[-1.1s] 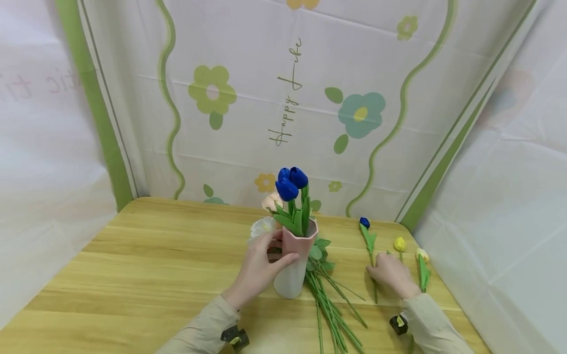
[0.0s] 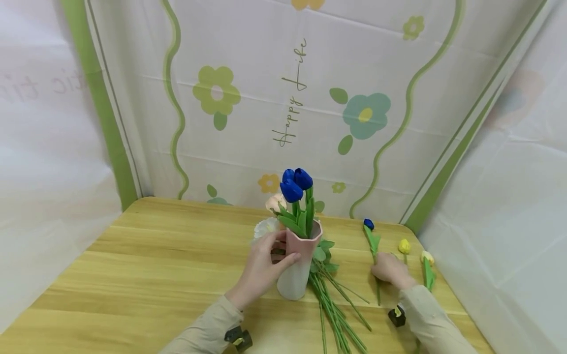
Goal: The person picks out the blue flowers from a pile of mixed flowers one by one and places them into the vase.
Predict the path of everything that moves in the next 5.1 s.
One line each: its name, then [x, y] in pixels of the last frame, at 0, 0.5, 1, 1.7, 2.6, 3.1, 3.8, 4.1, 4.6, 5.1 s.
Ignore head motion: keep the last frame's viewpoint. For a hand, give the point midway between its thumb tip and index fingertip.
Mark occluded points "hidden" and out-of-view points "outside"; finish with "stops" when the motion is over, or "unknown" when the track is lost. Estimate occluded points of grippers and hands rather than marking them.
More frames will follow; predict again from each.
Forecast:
blue tulip with green stem and leaves: [375, 248] [372, 248] [371, 242] [368, 227] [365, 209] [362, 206] [328, 224] [305, 231] [289, 243] [285, 246]
left hand: [297, 246] [297, 246] [296, 247] [294, 245] [293, 246] [292, 245] [301, 258] [309, 268] [315, 275] [315, 275]
right hand: [381, 274] [386, 274] [386, 273] [378, 264] [374, 254] [371, 253] [349, 267] [335, 273] [322, 279] [319, 283]

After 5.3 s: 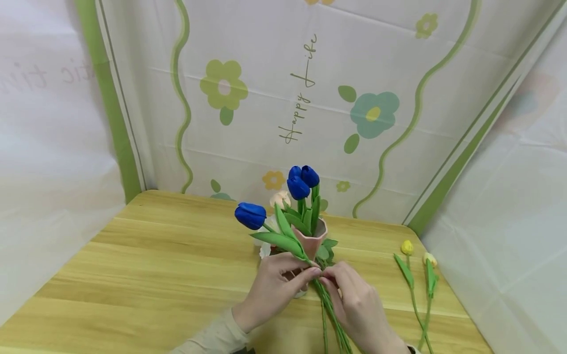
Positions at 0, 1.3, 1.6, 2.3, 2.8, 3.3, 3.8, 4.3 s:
blue tulip with green stem and leaves: [291, 245] [247, 227] [253, 224] [277, 223] [302, 212] [316, 208] [320, 226] [312, 227]
left hand: [319, 274] [292, 229] [292, 229] [303, 234] [310, 236] [316, 237] [316, 244] [295, 251]
right hand: [324, 282] [337, 297] [334, 297] [334, 297] [328, 292] [333, 284] stops

